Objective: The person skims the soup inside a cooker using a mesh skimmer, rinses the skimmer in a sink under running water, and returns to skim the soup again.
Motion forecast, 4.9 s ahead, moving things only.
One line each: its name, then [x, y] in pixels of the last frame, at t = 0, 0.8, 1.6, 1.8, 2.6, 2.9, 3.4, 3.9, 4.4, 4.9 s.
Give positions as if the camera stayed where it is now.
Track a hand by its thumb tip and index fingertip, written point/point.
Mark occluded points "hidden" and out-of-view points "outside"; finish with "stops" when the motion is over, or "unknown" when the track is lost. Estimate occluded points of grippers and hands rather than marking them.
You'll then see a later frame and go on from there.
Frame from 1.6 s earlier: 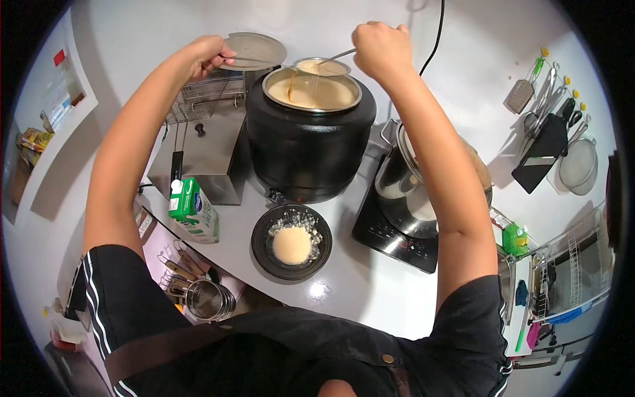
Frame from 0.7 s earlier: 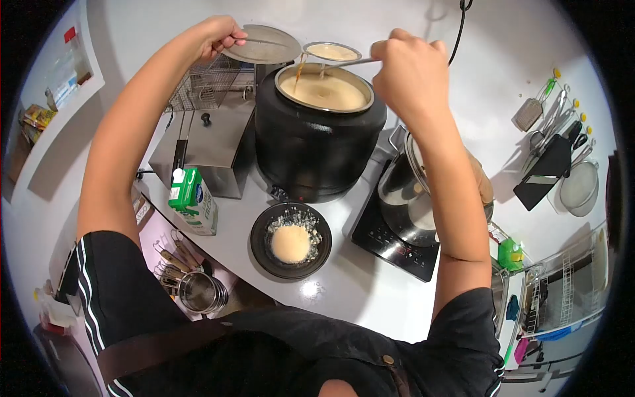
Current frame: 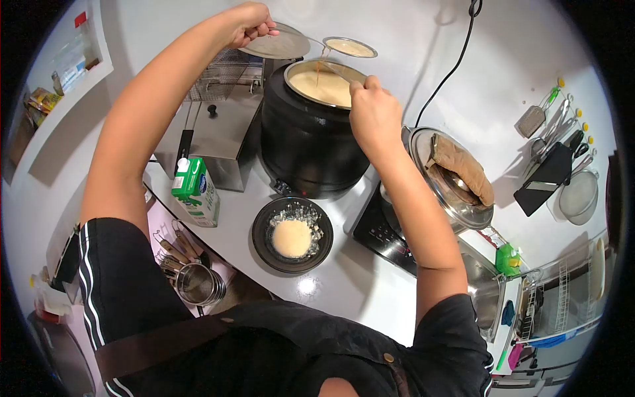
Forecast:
round metal mesh skimmer: [348, 47] [355, 48] [356, 46] [352, 47] [348, 57] [345, 62] [337, 71] [331, 67] [329, 70] [360, 96]
long thin metal bar spoon: [341, 75] [328, 57] [358, 77] [373, 64] [380, 53] [385, 56] [361, 61] [376, 51] [372, 64] [399, 135]
left hand: [268, 23]/[272, 31] [272, 26]/[279, 34] [276, 20]/[282, 29] [271, 23]/[277, 31] [264, 27]/[267, 39] [259, 34]/[261, 43] [252, 39]/[254, 50] [244, 43]/[247, 53] [244, 48]/[243, 57] [250, 63]/[251, 74]
right hand: [362, 96]/[361, 95] [345, 90]/[348, 84] [381, 114]/[374, 97] [399, 95]/[393, 81] [418, 53]/[410, 49] [421, 42]/[420, 47] [395, 51]/[394, 54] [417, 48]/[410, 49] [412, 87]/[400, 71] [424, 165]/[421, 154]

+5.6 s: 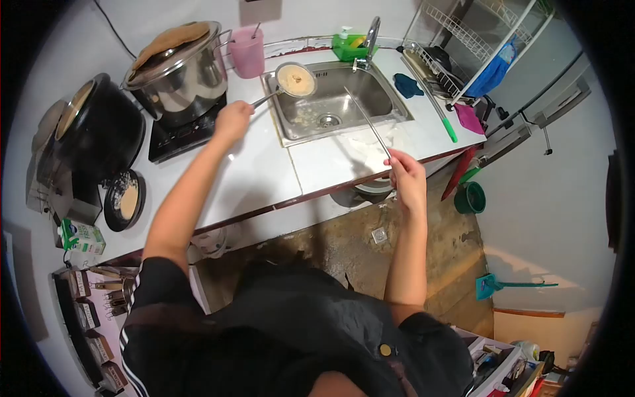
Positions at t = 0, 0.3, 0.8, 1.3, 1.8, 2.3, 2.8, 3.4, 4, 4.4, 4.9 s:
round metal mesh skimmer: [295, 80] [320, 116] [337, 86] [341, 83] [349, 81] [357, 65] [364, 96] [358, 68] [354, 72] [364, 73] [359, 87]
long thin metal bar spoon: [371, 126] [394, 142] [374, 91] [337, 64] [370, 58] [374, 65] [377, 75] [374, 72] [375, 72] [383, 74] [379, 84]
left hand: [250, 107]/[247, 111] [297, 111]/[297, 109] [302, 97]/[297, 98] [316, 109]/[313, 112] [324, 101]/[325, 99] [329, 95]/[330, 89] [319, 114]/[318, 110] [336, 99]/[326, 113] [334, 100]/[331, 115] [342, 100]/[342, 112] [337, 104]/[331, 114]
right hand: [392, 158]/[388, 151] [411, 174]/[406, 168] [386, 106]/[389, 112] [347, 75]/[351, 77] [376, 69]/[377, 70] [392, 67]/[390, 67] [396, 77]/[390, 75] [393, 77]/[388, 75] [397, 85]/[393, 80] [402, 87]/[398, 83] [398, 94]/[395, 91]

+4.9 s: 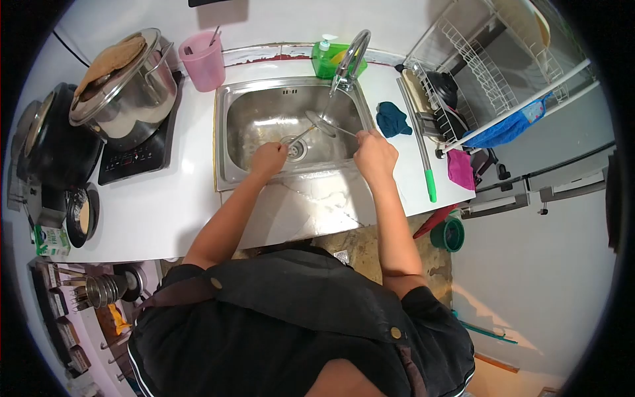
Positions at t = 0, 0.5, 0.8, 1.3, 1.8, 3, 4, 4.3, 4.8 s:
round metal mesh skimmer: [320, 123] [315, 124] [316, 124] [312, 118] [325, 109] [320, 121] [320, 120] [333, 124] [324, 108]
left hand: [286, 145]/[281, 154] [285, 143]/[277, 151] [287, 143]/[280, 150] [284, 140]/[276, 147] [294, 136]/[284, 144] [287, 147]/[279, 156] [271, 148]/[271, 158] [281, 168]/[288, 166] [290, 153]/[296, 156]
right hand: [364, 148]/[361, 141] [357, 156]/[356, 148] [357, 150]/[356, 145] [356, 150]/[355, 144] [362, 157]/[362, 149] [364, 163]/[362, 159] [360, 156]/[357, 151] [356, 162]/[349, 145] [359, 149]/[359, 139]

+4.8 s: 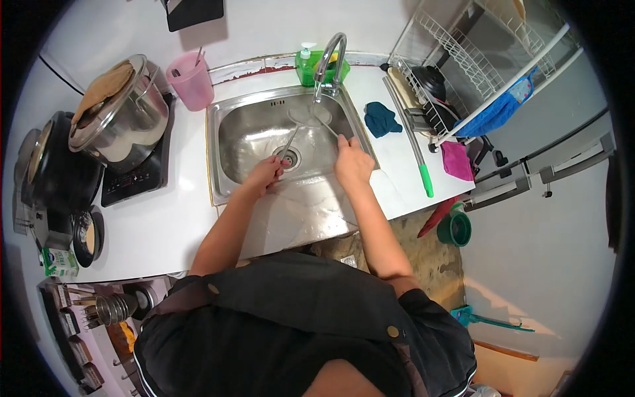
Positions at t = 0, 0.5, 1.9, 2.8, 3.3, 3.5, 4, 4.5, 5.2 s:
round metal mesh skimmer: [309, 115] [294, 114] [297, 116] [313, 119] [314, 114] [317, 112] [319, 103] [308, 99] [309, 114]
long thin metal bar spoon: [326, 126] [327, 132] [345, 155] [354, 158] [352, 161] [353, 163] [355, 164] [350, 161] [348, 161]
left hand: [280, 163]/[286, 165] [261, 158]/[262, 163] [239, 154]/[240, 160] [252, 140]/[256, 142] [257, 137]/[257, 141] [262, 135]/[261, 139] [265, 128]/[263, 133] [251, 129]/[249, 136] [257, 128]/[259, 126]
right hand: [345, 151]/[344, 142] [330, 159]/[333, 145] [361, 190]/[359, 173] [370, 192]/[366, 176] [370, 195]/[366, 180] [369, 196]/[366, 181] [371, 199]/[369, 183] [368, 197]/[364, 180] [366, 193]/[362, 178]

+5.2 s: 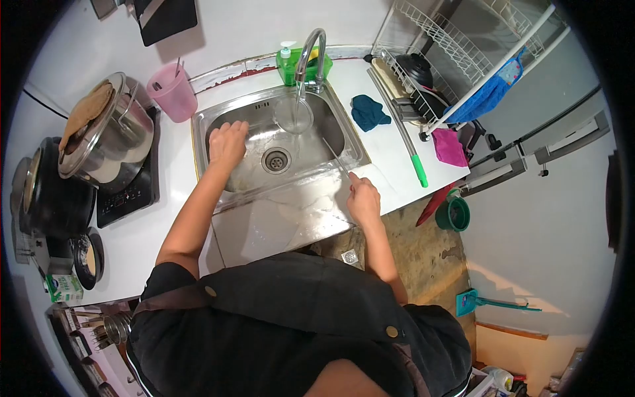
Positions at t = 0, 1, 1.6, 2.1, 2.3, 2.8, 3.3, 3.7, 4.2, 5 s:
round metal mesh skimmer: [293, 115] [292, 146] [288, 105] [313, 117] [307, 133] [290, 128] [251, 114] [224, 117] [217, 122] [140, 182]
long thin metal bar spoon: [337, 159] [342, 156] [344, 157] [360, 162] [356, 158] [339, 137] [345, 103] [321, 118] [298, 115] [320, 219]
left hand: [241, 135]/[243, 132] [238, 139]/[238, 140] [230, 126]/[231, 122] [259, 146]/[257, 142] [247, 155]/[246, 153] [230, 148]/[228, 143] [203, 158]/[203, 153] [192, 181]/[190, 178] [187, 192]/[185, 190] [139, 237]/[147, 237]
right hand: [358, 191]/[353, 175] [360, 191]/[358, 176] [361, 192]/[359, 175] [376, 192]/[372, 176] [372, 189]/[369, 172] [363, 173]/[357, 157] [370, 100]/[370, 103] [341, 72]/[336, 82] [294, 95]/[291, 97] [351, 181]/[338, 174]

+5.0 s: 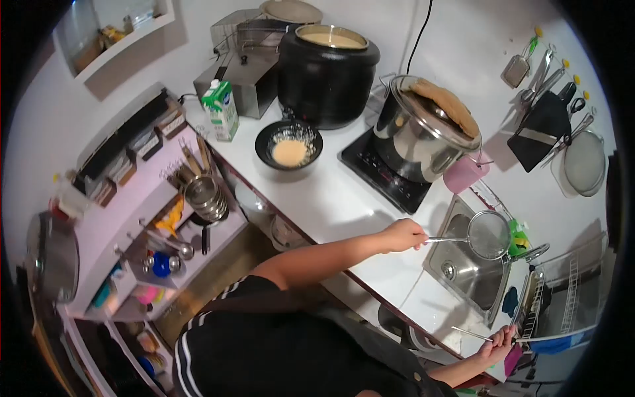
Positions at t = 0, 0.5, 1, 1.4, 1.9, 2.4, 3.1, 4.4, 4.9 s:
round metal mesh skimmer: [488, 235] outside [334, 17] [311, 25] [331, 42] [340, 44] [337, 38] [335, 34] [332, 19]
long thin metal bar spoon: [478, 336] [442, 324] [431, 305] [367, 285] [376, 300] [377, 289] [379, 284] [379, 281] [375, 285]
left hand: [425, 239]/[423, 243] outside outside outside [296, 14]/[290, 15] [294, 20]/[287, 22] [292, 14]/[285, 16] [286, 11]/[279, 14] [288, 12]/[277, 16]
right hand: [510, 332]/[511, 325] [501, 326]/[500, 316] [479, 303]/[482, 298] [430, 294]/[435, 284] [436, 316]/[442, 308] [438, 302]/[442, 295] [439, 295]/[443, 289] [435, 291]/[440, 287] [431, 297]/[436, 293]

